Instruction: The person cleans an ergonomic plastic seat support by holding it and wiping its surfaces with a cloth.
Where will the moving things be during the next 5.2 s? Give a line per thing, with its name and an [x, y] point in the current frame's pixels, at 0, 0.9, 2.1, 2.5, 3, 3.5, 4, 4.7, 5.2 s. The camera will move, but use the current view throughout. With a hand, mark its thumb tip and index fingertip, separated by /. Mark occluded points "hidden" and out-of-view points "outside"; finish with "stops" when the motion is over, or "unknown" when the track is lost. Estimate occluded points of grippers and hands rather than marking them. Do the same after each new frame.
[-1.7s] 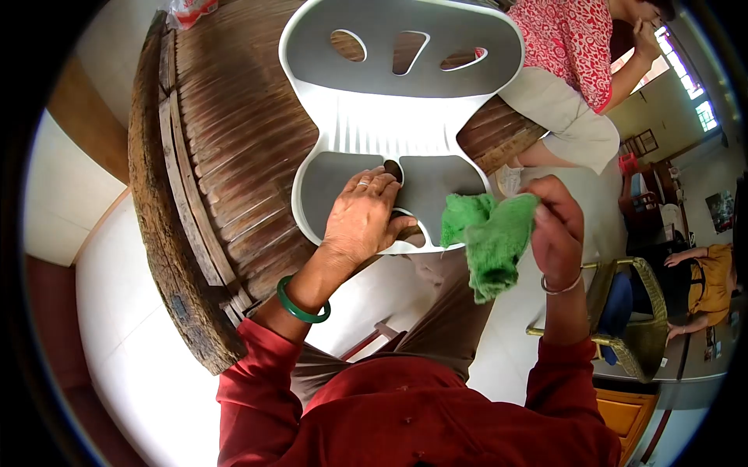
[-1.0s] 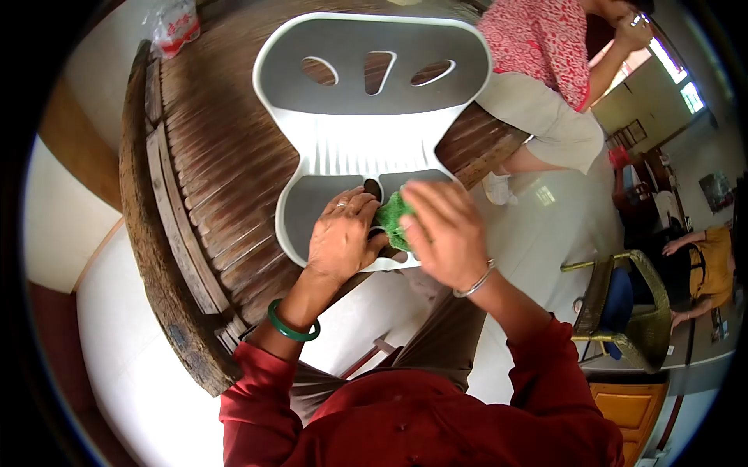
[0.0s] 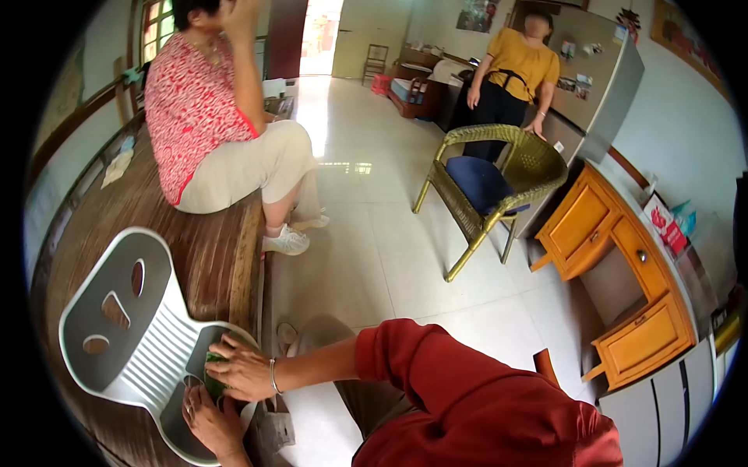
grey and white plastic seat support: [152, 350] [151, 352] [162, 370] [166, 391] [171, 419] [170, 416] [173, 385] [165, 403] [160, 415]
green cloth: [215, 374] [202, 360] [234, 397] [255, 408] [241, 414] [233, 408] [248, 410] [224, 412] [222, 406]
left hand: [223, 402]/[199, 387] [223, 397]/[202, 390] [232, 399]/[212, 391] [247, 412]/[219, 406] [254, 426]/[223, 420] [253, 427]/[225, 421] [245, 421]/[221, 412] [245, 425]/[216, 417] [244, 437]/[217, 426]
right hand: [229, 395]/[211, 372] [209, 374]/[206, 368] [236, 389]/[219, 385] [260, 404]/[242, 402] [246, 410]/[242, 410] [202, 400]/[200, 402] [248, 408]/[247, 408] [219, 405]/[217, 405] [191, 397]/[189, 398]

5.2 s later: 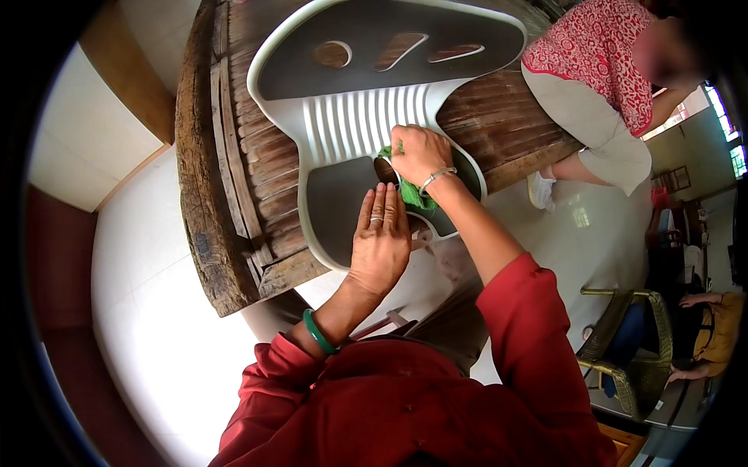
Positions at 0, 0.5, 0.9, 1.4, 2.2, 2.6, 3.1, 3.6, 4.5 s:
grey and white plastic seat support: [367, 120] [376, 123] [385, 122] [390, 105] [390, 102] [392, 111] [401, 104] [402, 108] [396, 110]
green cloth: [410, 189] [421, 224] [466, 257] [431, 273] [487, 243] [432, 213] [387, 227] [386, 241] [386, 218]
left hand: [396, 225]/[395, 192] [397, 224]/[400, 196] [393, 222]/[396, 192] [343, 192]/[365, 167] [401, 236]/[423, 208] [353, 234]/[355, 214] [364, 228]/[353, 196] [365, 220]/[339, 173] [362, 218]/[334, 173]
right hand: [401, 152]/[398, 149] [433, 214]/[431, 211] [472, 239]/[472, 235] [428, 251]/[430, 247] [488, 207]/[484, 202] [431, 189]/[435, 173] [391, 197]/[397, 195] [374, 196]/[381, 188] [381, 177]/[388, 167]

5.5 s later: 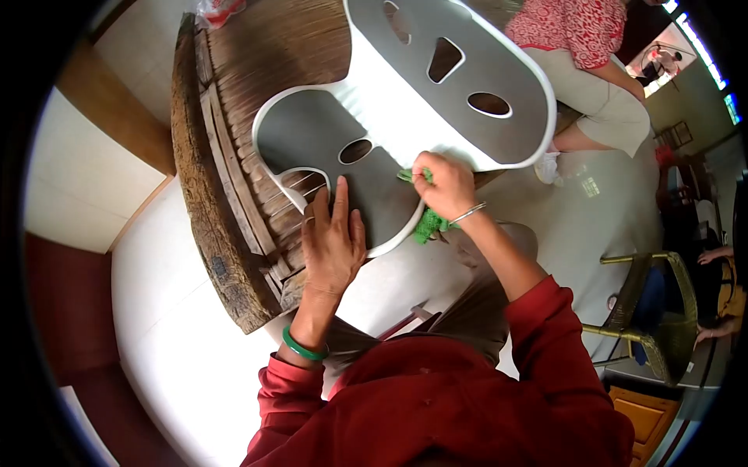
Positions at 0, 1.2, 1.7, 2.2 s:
right hand: [418, 173]/[418, 171] [364, 218]/[359, 216] [382, 204]/[381, 202] [423, 193]/[428, 183]

